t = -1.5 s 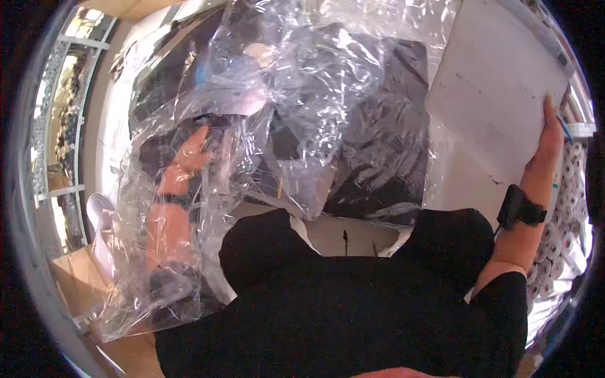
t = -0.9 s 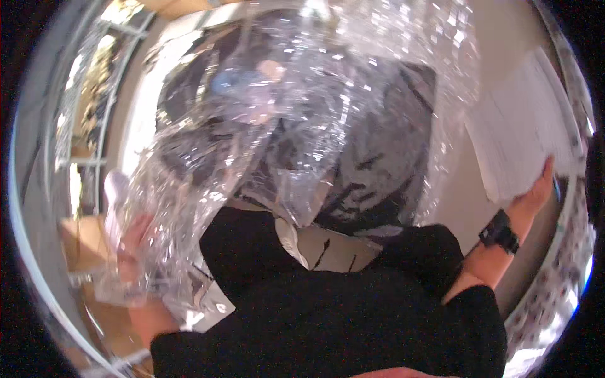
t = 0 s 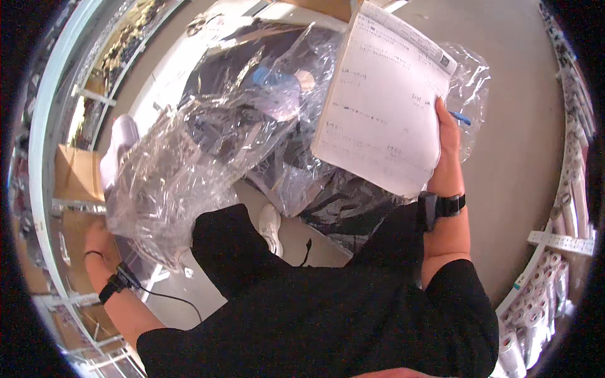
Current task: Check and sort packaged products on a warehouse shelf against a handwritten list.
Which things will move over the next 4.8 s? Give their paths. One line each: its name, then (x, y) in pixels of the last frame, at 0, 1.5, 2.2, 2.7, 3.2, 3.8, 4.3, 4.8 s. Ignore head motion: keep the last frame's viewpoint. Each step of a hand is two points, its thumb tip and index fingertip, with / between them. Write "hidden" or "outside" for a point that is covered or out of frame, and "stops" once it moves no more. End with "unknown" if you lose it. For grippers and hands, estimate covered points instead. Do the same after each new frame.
pad of handwritten lists: (384, 101) (338, 138) (333, 144) (331, 145) (351, 151) (370, 155) (365, 148) (366, 147)
blue pen: (460, 118) (419, 126) (410, 114) (408, 114) (419, 146) (439, 170) (433, 163) (433, 165)
left hand: (105, 228)/(102, 225) (279, 187)/(296, 171) (275, 179)/(293, 164) (273, 176)/(291, 160) (295, 165)/(312, 155) (315, 149)/(334, 148) (301, 155)/(320, 152) (301, 157)/(319, 156)
right hand: (436, 99)/(416, 92) (394, 118)/(373, 105) (384, 106)/(364, 102) (383, 107)/(361, 103) (398, 137)/(382, 131) (425, 155)/(410, 143) (419, 147)/(401, 135) (418, 150)/(400, 137)

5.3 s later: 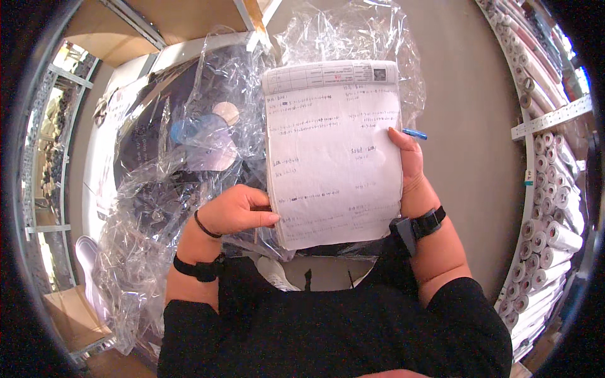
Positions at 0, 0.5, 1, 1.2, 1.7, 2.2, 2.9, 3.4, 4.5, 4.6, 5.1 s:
pad of handwritten lists: (334, 153) (338, 155) (338, 153) (335, 150) (336, 152) (335, 150) (326, 163) (322, 178) (317, 158) (319, 157) (322, 154)
blue pen: (414, 134) (422, 135) (421, 133) (420, 131) (419, 132) (417, 132) (408, 136) (405, 139) (400, 131) (402, 132) (400, 127)
left hand: (276, 219)/(282, 215) (280, 220)/(274, 224) (279, 213)/(282, 207) (278, 214)/(283, 203) (278, 217)/(282, 205) (285, 212)/(284, 157) (259, 156)/(269, 169) (191, 121)/(225, 121) (246, 151)/(258, 138) (249, 153)/(261, 141) (264, 172)/(276, 158)
right hand: (391, 129)/(365, 122) (398, 128)/(369, 121) (398, 125)/(368, 119) (395, 122)/(367, 118) (394, 123)/(363, 117) (393, 124)/(362, 119) (381, 137)/(360, 126) (382, 155)/(356, 139) (375, 145)/(351, 133) (375, 143)/(352, 132) (377, 131)/(350, 129)

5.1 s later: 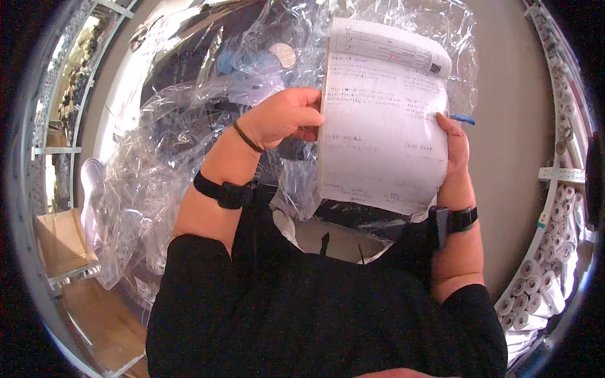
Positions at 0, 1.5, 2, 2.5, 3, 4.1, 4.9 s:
pad of handwritten lists: (385, 118) (384, 140) (388, 125) (389, 121) (389, 120) (370, 142) (370, 138)
blue pen: (461, 119) (459, 113) (467, 125) (468, 125) (468, 122) (459, 131) (458, 129)
left hand: (325, 116)/(337, 107) (326, 127)/(336, 129) (320, 141)/(333, 134) (316, 138)/(335, 127) (326, 153)/(344, 102) (275, 59)/(290, 46) (246, 46)/(296, 44)
right hand: (440, 115)/(413, 105) (432, 113)/(412, 110) (442, 118)/(420, 104) (445, 119)/(420, 100) (444, 113)/(421, 99) (434, 144)/(411, 117) (436, 144)/(410, 118)

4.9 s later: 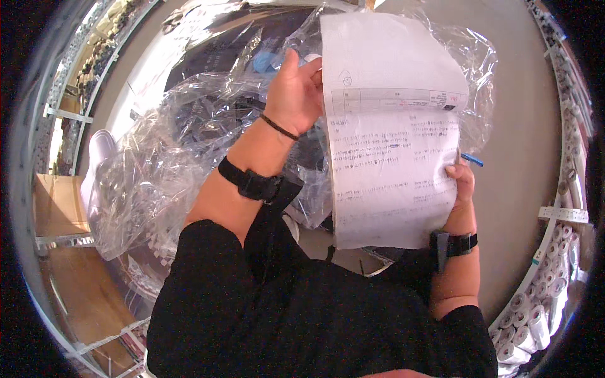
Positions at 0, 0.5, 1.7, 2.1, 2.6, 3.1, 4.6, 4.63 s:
pad of handwritten lists: (394, 156) (391, 156) (404, 150) (403, 150) (407, 146) (412, 144) (414, 153) (408, 152)
left hand: (295, 50)/(340, 57) (312, 55)/(339, 65) (356, 136)/(372, 106) (354, 138)/(373, 104) (351, 123)/(366, 104) (337, 154)/(368, 126) (353, 118)/(363, 115) (352, 118)/(363, 115)
right hand: (452, 170)/(430, 143) (451, 166)/(430, 140) (454, 145)/(435, 130) (455, 145)/(434, 129) (459, 150)/(438, 129) (449, 160)/(437, 141) (459, 154)/(442, 146) (455, 153)/(440, 146)

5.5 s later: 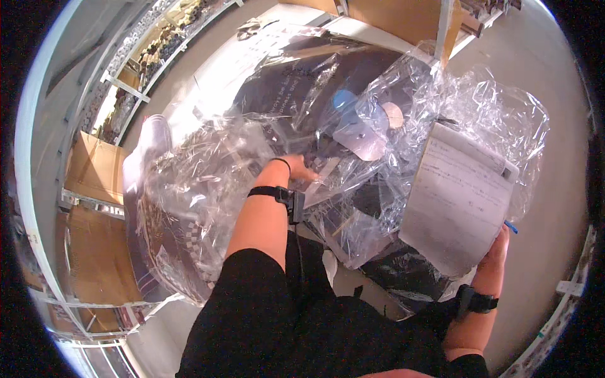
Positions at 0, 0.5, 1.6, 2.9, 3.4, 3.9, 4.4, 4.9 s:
pad of handwritten lists: (458, 199) (472, 208) (454, 253) (444, 255) (449, 252) (453, 248) (457, 243) (448, 243)
blue pen: (510, 227) (522, 256) (500, 294) (500, 280) (502, 280) (502, 284) (501, 286) (499, 277)
left hand: (316, 180)/(303, 158) (363, 133)/(358, 128) (444, 205)/(457, 213) (424, 229)/(450, 215) (421, 224)/(454, 211) (420, 219)/(454, 204) (410, 216)/(450, 198) (411, 214)/(447, 196)
right hand: (492, 216)/(486, 206) (508, 239)/(499, 225) (490, 277)/(481, 261) (485, 260)/(475, 251) (488, 261)/(478, 251) (494, 262)/(487, 248) (492, 260)/(496, 244) (490, 255)/(483, 243)

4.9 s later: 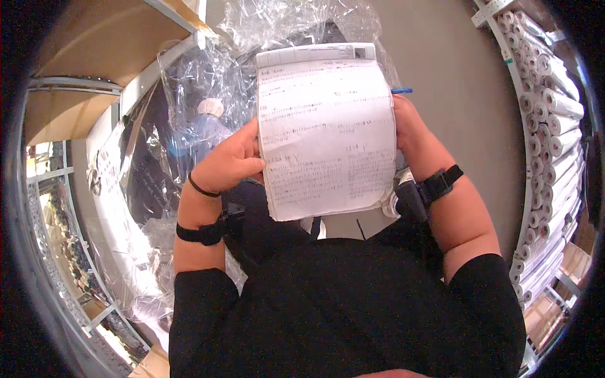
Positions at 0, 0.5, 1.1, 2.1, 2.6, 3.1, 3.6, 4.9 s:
pad of handwritten lists: (326, 132) (326, 136) (325, 116) (312, 98) (312, 101) (302, 93) (322, 130) (325, 108)
left hand: (269, 165)/(281, 114) (274, 159)/(279, 114) (261, 108)/(273, 94) (221, 95)/(210, 74) (194, 93)/(186, 63) (237, 105)/(189, 53) (248, 136)/(204, 86) (214, 81)/(239, 88)
right hand: (371, 91)/(357, 91) (366, 94)/(352, 99) (376, 92)/(359, 92) (368, 93)/(351, 88) (370, 91)/(354, 89) (361, 103)/(348, 88) (369, 86)/(353, 84) (378, 88)/(359, 89)

